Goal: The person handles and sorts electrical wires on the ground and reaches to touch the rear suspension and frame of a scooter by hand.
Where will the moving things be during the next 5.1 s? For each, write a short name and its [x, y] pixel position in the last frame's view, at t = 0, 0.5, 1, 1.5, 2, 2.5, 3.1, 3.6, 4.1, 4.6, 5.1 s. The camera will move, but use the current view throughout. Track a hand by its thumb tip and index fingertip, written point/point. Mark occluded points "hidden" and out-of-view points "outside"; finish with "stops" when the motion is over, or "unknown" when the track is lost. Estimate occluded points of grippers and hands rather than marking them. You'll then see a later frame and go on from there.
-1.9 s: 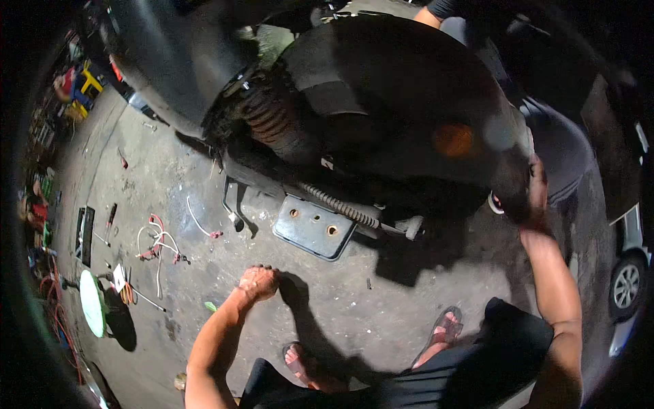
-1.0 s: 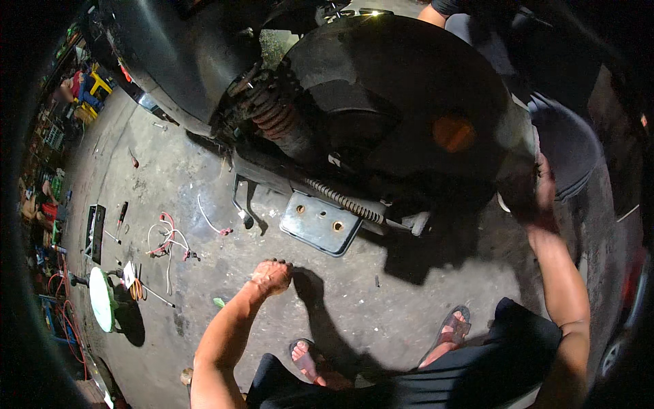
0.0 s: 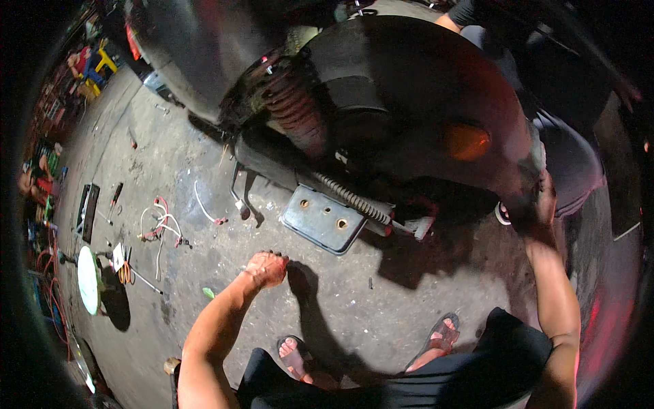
black scooter rear fender with orange reflector: [433, 102] [456, 97] [470, 70] [461, 73] [463, 71] [453, 81] [459, 87] [455, 90] [455, 89] [461, 87] [469, 78]
left hand: [282, 267]/[279, 264] [289, 262]/[289, 260] [282, 267]/[284, 264] [284, 265]/[284, 263] [281, 268]/[281, 268] [287, 266]/[288, 263] [287, 265]/[286, 264] [289, 264]/[290, 261] [288, 264]/[288, 261] [289, 263]/[290, 261] [293, 264]/[294, 262]
right hand: [543, 174]/[526, 165] [557, 168]/[533, 158] [571, 157]/[559, 151] [559, 170]/[569, 143] [564, 165]/[562, 153] [562, 164]/[541, 154] [560, 165]/[538, 157] [560, 171]/[536, 160] [559, 165]/[532, 157] [557, 164]/[539, 152] [563, 166]/[541, 153]

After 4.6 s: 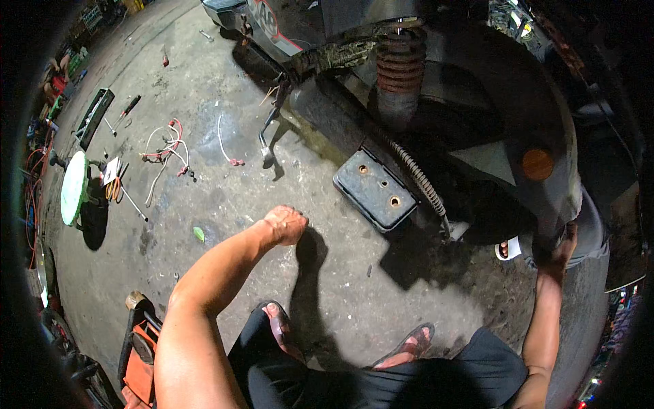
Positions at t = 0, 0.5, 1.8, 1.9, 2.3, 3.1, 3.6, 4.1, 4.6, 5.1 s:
black scooter rear fender with orange reflector: [511, 118] [524, 114] [510, 117] [513, 116] [511, 113] [507, 112] [515, 111] [515, 112] [502, 111] [500, 114]

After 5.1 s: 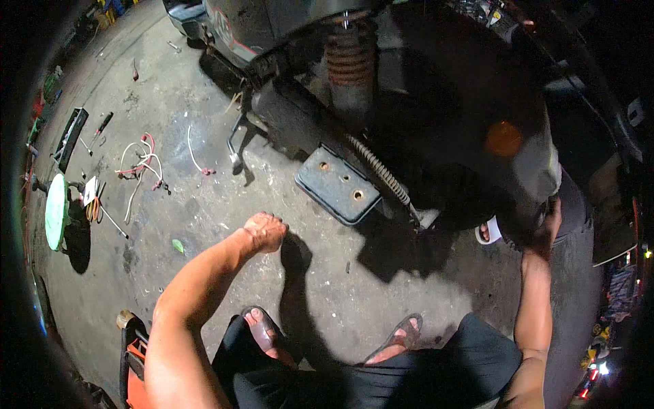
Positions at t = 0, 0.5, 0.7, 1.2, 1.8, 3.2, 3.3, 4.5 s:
black scooter rear fender with orange reflector: [473, 96] [494, 88] [483, 90] [486, 82] [483, 81] [493, 88] stops
right hand: [564, 193]/[549, 178] [557, 198]/[561, 182] [566, 191]/[556, 181] [577, 183]/[563, 171] [572, 185]/[558, 174] [574, 190]/[560, 182] [572, 190]/[559, 182] [568, 191]/[555, 181]

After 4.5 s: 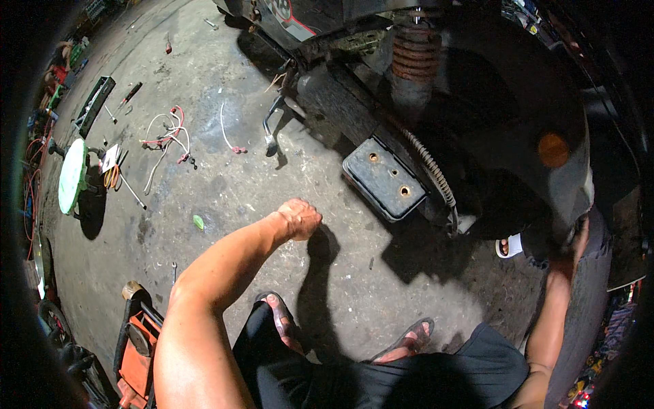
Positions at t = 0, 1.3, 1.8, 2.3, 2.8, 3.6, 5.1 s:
black scooter rear fender with orange reflector: [522, 106] [524, 114] [518, 114] [524, 116] [515, 117] hidden [509, 113]
left hand: [305, 226]/[305, 223] [338, 53]/[333, 47] [263, 229]/[262, 228] [283, 241]/[282, 238] [268, 240]/[269, 238] [269, 243]/[268, 242] [276, 239]/[275, 237]
right hand: [585, 213]/[574, 202] [570, 219]/[574, 206] [580, 217]/[572, 207] stops

